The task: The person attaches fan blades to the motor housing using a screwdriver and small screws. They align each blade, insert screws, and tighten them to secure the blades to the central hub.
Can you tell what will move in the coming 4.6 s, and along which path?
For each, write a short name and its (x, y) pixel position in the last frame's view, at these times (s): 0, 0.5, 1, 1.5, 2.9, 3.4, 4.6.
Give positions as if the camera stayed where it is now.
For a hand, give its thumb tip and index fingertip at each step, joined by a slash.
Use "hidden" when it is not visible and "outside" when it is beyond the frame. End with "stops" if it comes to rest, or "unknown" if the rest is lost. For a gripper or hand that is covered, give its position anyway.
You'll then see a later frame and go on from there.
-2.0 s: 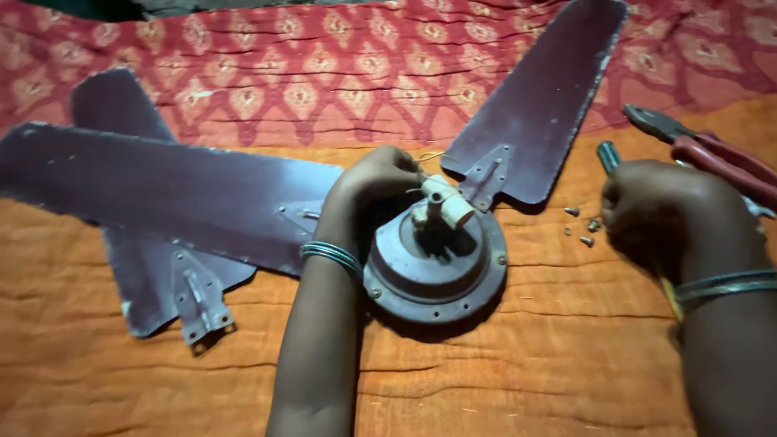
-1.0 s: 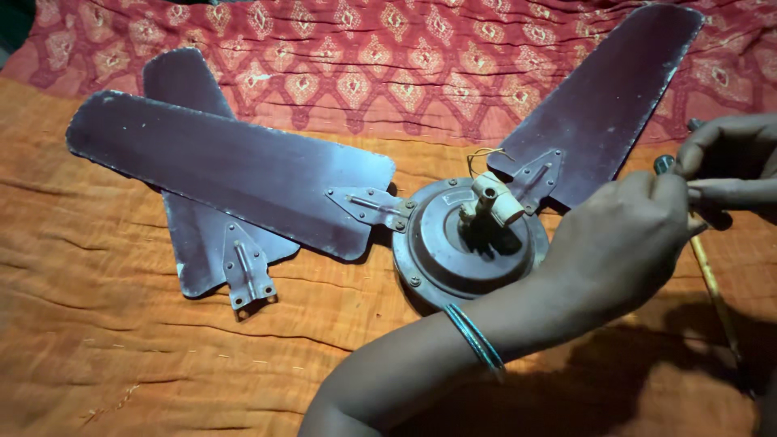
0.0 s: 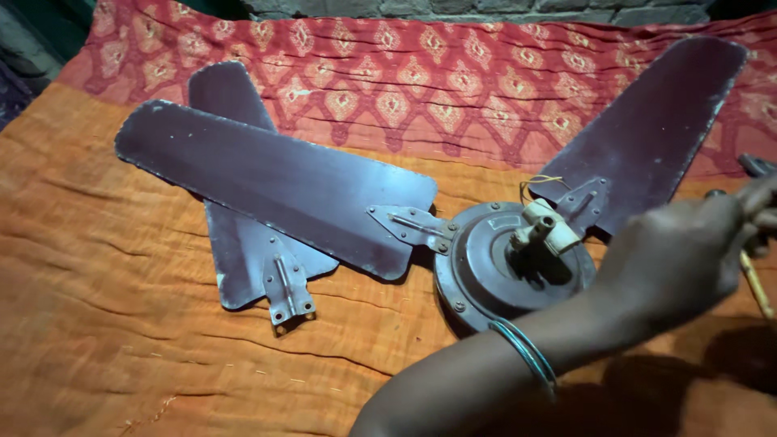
maroon fan blade with bracket: (643, 136) (643, 136) (643, 136) (643, 136) (643, 136) (670, 119) (669, 116)
small metal screw: (738, 206) (732, 196) (709, 170) (712, 162) (605, 192) (579, 224) (651, 170)
left hand: (763, 229)/(726, 231) (748, 204)/(714, 203) (709, 185)/(698, 180) (715, 170)/(700, 166) (502, 138)/(489, 121) (531, 201)/(525, 207) (539, 219)/(530, 209)
right hand: (739, 176)/(733, 169) (762, 195)/(751, 185) (725, 162)/(717, 156) (740, 158)/(730, 149) (622, 195)/(612, 183) (586, 222)/(575, 209) (667, 169)/(673, 160)

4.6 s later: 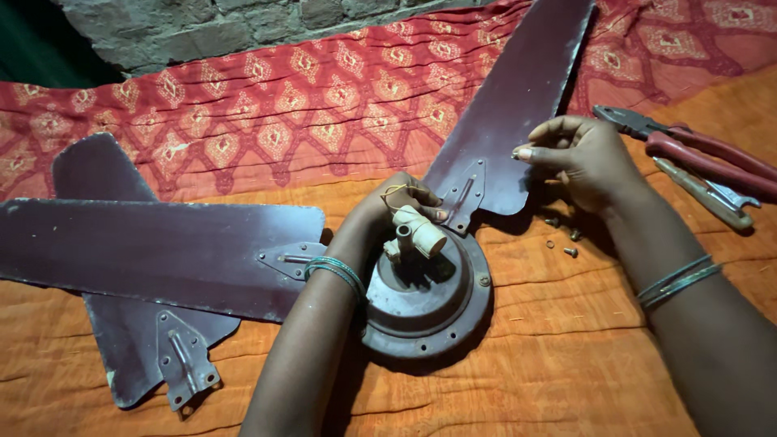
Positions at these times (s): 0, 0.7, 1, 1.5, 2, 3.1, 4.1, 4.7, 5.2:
maroon fan blade with bracket: (516, 103) (532, 107) stops
small metal screw: (516, 155) (517, 205) (523, 204) (463, 223) (459, 227) (458, 231) hidden (456, 232) (462, 233)
right hand: (527, 152)/(531, 142) (523, 199)/(520, 184) (523, 200)/(522, 185) (467, 226)/(463, 207) (463, 227)/(460, 207) (475, 237)/(461, 220) (480, 238)/(458, 226) (462, 234)/(459, 222) (468, 241)/(455, 223)

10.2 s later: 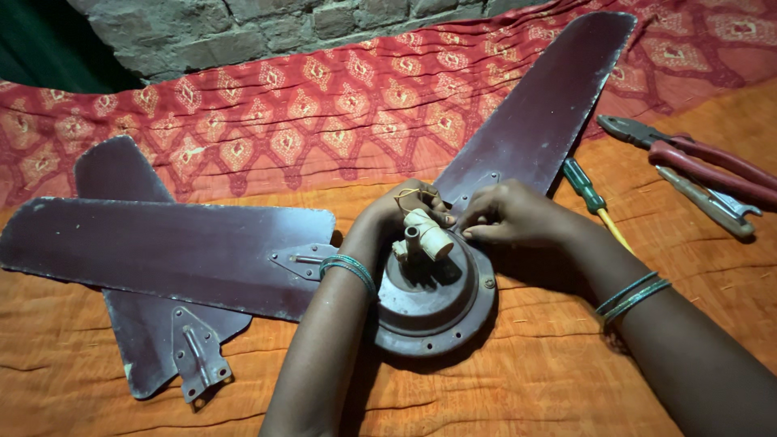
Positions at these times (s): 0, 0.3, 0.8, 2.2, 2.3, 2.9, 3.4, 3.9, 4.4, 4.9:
right hand: (468, 237)/(463, 227) (468, 235)/(465, 223) (470, 235)/(460, 222) (464, 241)/(450, 226) (462, 239)/(461, 222) (470, 240)/(452, 226) (469, 240)/(447, 223) (468, 244)/(449, 221) (454, 241)/(458, 222) (460, 240)/(449, 219)

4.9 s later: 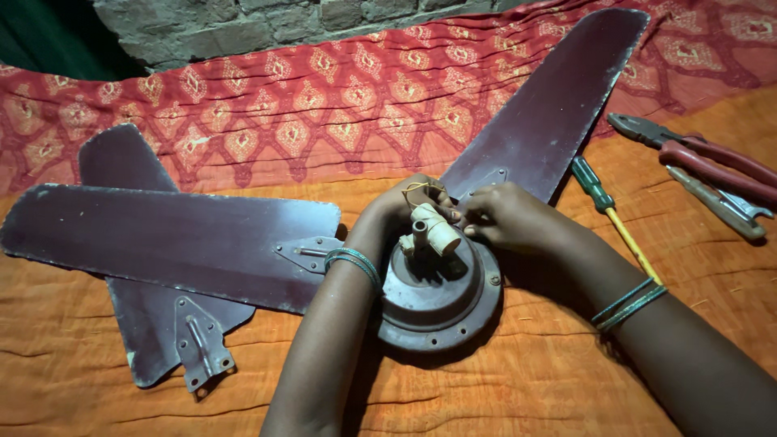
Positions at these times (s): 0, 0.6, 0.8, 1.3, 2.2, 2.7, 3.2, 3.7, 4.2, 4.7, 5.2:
green-handled screwdriver with yellow shaft: (614, 217) (614, 217) (614, 217) (614, 217) (614, 217) (614, 217) (614, 217) (621, 234) (659, 144) (558, 128) (564, 123)
maroon fan blade with bracket: (548, 110) (553, 110) (552, 110) (550, 110) (544, 113) (543, 110) (549, 115) (550, 121) (548, 121) (536, 126) (537, 126)
right hand: (470, 235)/(460, 214) (478, 234)/(460, 217) (487, 233)/(458, 213) (483, 227)/(470, 218) (489, 237)/(454, 216) (481, 231)/(461, 220) (474, 230)/(474, 219) (589, 207)/(631, 205) (683, 64)/(688, 70) (558, 82)/(560, 117) (567, 82)/(566, 116)

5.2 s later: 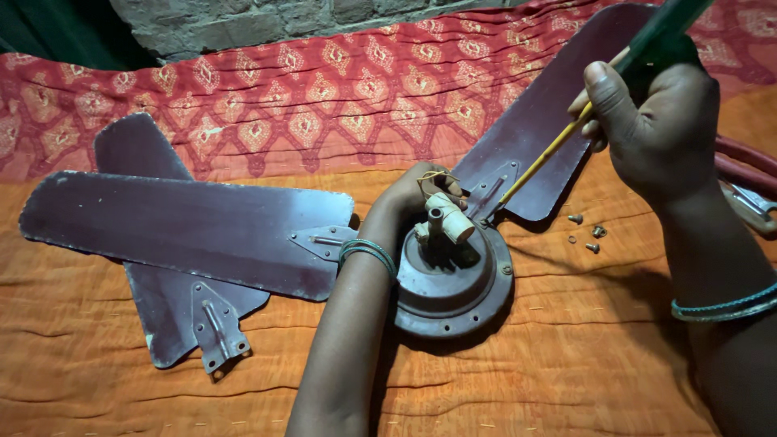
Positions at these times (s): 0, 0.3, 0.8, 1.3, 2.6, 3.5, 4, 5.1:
green-handled screwdriver with yellow shaft: (595, 104) (562, 101) (521, 75) (522, 80) (536, 90) (510, 83) (508, 95) (490, 150)
maroon fan blade with bracket: (550, 115) (534, 134) (547, 142) (552, 133) (531, 135) (540, 141) (522, 155) (572, 91)
left hand: (459, 199)/(455, 197) (460, 202)/(454, 199) (462, 206)/(453, 203) (460, 201)/(455, 197) (455, 198)/(455, 200) (456, 199)/(457, 202) (459, 200)/(458, 203) (440, 195)/(446, 192)
right hand: (590, 67)/(586, 102) (547, 68)/(555, 76) (523, 7)/(512, 2) outside outside outside outside outside/(455, 52)

